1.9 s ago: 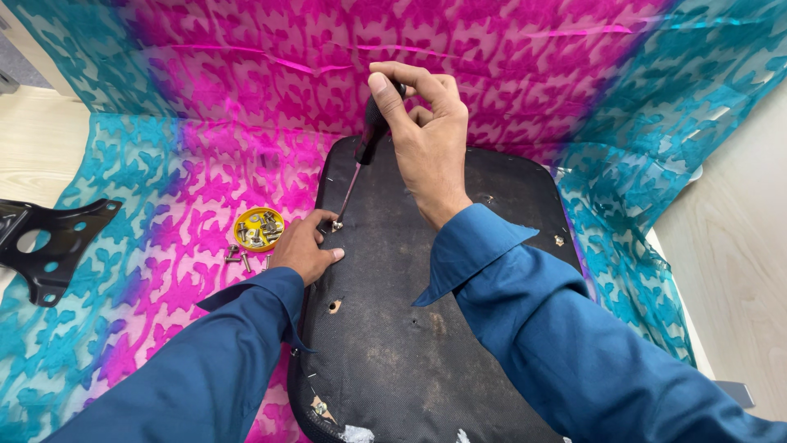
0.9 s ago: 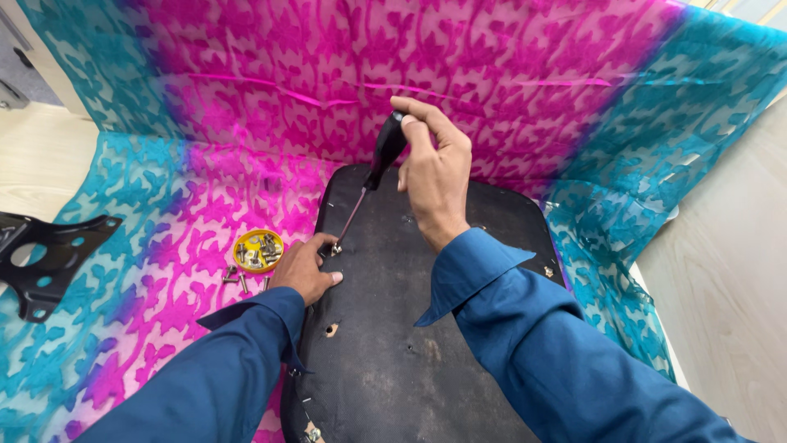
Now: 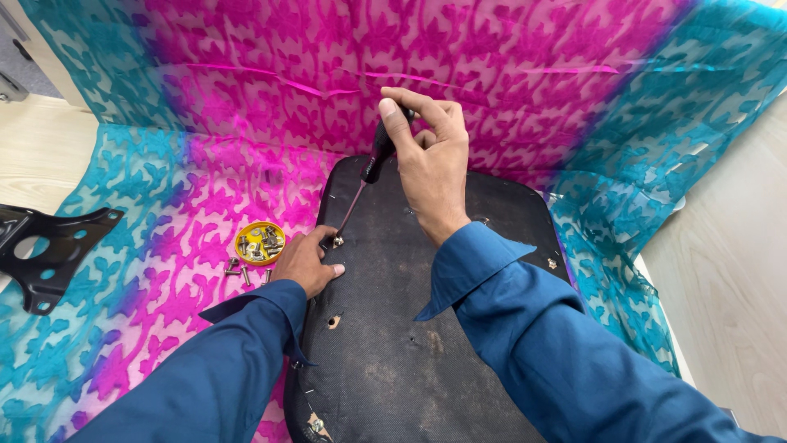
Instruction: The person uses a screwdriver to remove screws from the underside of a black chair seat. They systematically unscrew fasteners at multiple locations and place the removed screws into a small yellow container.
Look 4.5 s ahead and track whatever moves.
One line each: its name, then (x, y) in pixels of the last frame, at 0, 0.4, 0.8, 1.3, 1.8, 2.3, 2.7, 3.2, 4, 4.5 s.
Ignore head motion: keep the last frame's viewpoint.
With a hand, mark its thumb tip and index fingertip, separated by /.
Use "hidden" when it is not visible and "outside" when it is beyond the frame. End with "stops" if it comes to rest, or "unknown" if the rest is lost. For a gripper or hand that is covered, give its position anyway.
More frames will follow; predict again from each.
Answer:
right hand: (387, 105)/(386, 89) (388, 109)/(388, 90) (390, 106)/(392, 93) (391, 110)/(389, 88) (406, 112)/(400, 89) (402, 107)/(396, 93) (396, 105)/(390, 93) (385, 113)/(388, 98) (392, 109)/(391, 92) (397, 115)/(394, 88)

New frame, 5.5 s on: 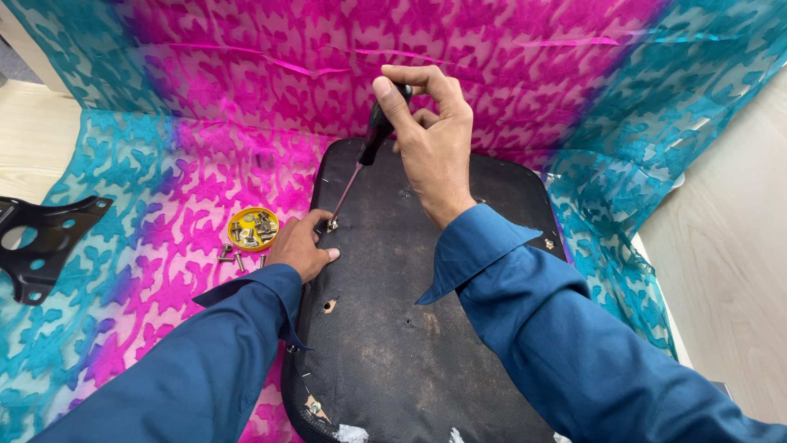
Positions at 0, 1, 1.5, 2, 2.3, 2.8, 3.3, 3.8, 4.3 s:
black-handled screwdriver: (369, 153) (370, 148) (373, 145) (376, 147) (395, 151) (433, 195) (422, 234) stops
small silver screw: (332, 224) (334, 222) (335, 220) (336, 221) (335, 227) (331, 228) (341, 211) (307, 232) (247, 234)
left hand: (337, 254)/(329, 218) (339, 254)/(329, 216) (340, 255)/(330, 218) (340, 254)/(330, 220) (341, 234)/(326, 224) (337, 234)/(330, 227) (345, 215)/(337, 213) (317, 232)/(312, 224) (250, 236)/(236, 231)
right hand: (383, 88)/(385, 76) (395, 85)/(392, 61) (395, 84)/(393, 52) (391, 91)/(399, 55) (422, 95)/(432, 69) (450, 202)/(472, 196) (430, 271)/(448, 248) (426, 279)/(445, 250) (426, 278)/(446, 248)

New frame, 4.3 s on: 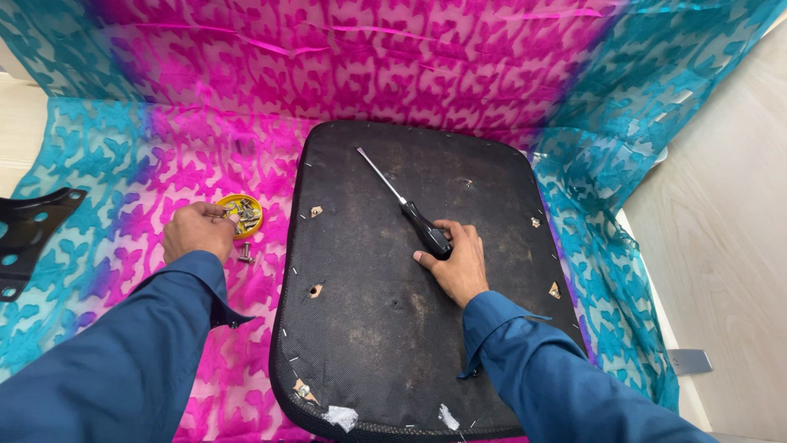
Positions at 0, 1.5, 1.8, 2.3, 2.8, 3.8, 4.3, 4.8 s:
black-handled screwdriver: (409, 209) (417, 225) (428, 250) (400, 328) (371, 369) (339, 392) (333, 398) (347, 389)
left hand: (234, 218)/(219, 213) (318, 358)/(310, 278) (302, 363)/(310, 280) (309, 363)/(305, 283) (308, 370)/(303, 297) (305, 387)/(300, 302) (307, 390)/(301, 304) (301, 401)/(300, 303)
right hand: (415, 257)/(435, 226) (448, 180)/(460, 167) (466, 199)/(475, 184) (422, 284)/(462, 224) (383, 329)/(416, 271) (348, 370)/(393, 311) (332, 375)/(373, 308) (353, 364)/(405, 311)

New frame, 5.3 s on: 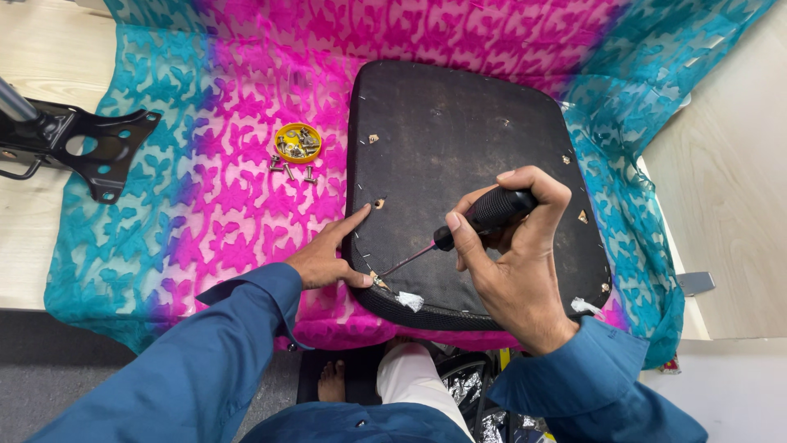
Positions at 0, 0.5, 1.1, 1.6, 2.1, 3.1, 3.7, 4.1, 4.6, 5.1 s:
black-handled screwdriver: (449, 236) (443, 241) (438, 250) (436, 247) (429, 234) (421, 225) stops
right hand: (453, 219)/(504, 181) (438, 224)/(501, 176) (426, 235)/(492, 184) (424, 231)/(488, 181) (441, 208)/(471, 158) (437, 170)/(452, 144) (457, 184)/(451, 155) (457, 182)/(457, 147) (469, 189)/(459, 152) (460, 185)/(456, 156)

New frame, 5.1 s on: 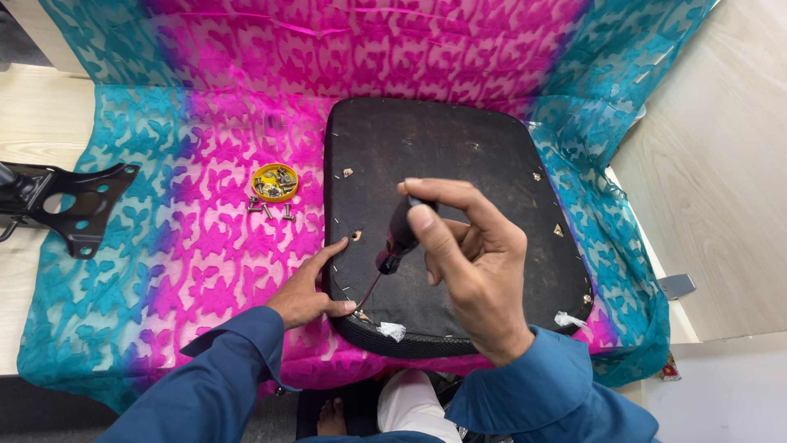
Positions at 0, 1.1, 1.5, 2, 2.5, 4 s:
right hand: (421, 220)/(415, 193) (412, 220)/(416, 193) (417, 216)/(421, 195) (437, 213)/(428, 186) (436, 224)/(420, 193) (408, 212)/(403, 187)

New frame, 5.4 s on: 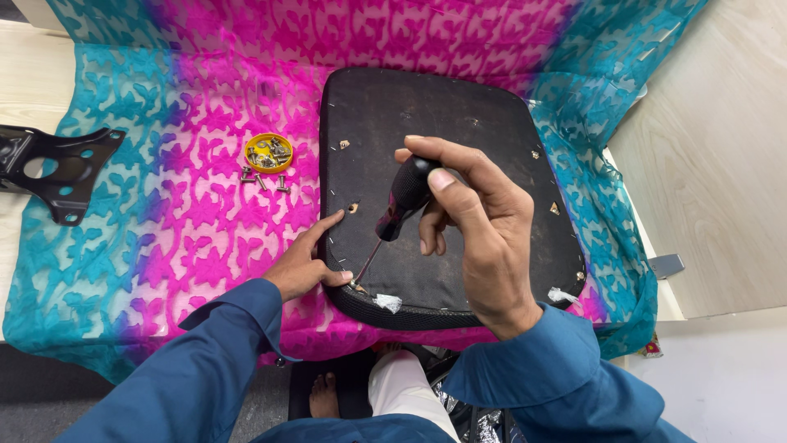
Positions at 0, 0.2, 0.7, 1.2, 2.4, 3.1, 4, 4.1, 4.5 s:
left hand: (350, 279)/(340, 212) (349, 280)/(341, 212) (349, 280)/(341, 213) (349, 278)/(341, 212) (350, 279)/(341, 213) (348, 279)/(340, 213) (342, 296)/(352, 268) (345, 294)/(351, 272) (349, 294)/(356, 271)
right hand: (435, 171)/(415, 150) (407, 173)/(404, 149) (412, 180)/(407, 156) (432, 180)/(414, 163) (428, 172)/(411, 149) (403, 181)/(402, 156) (417, 165)/(414, 144) (429, 171)/(417, 142) (425, 166)/(416, 136)

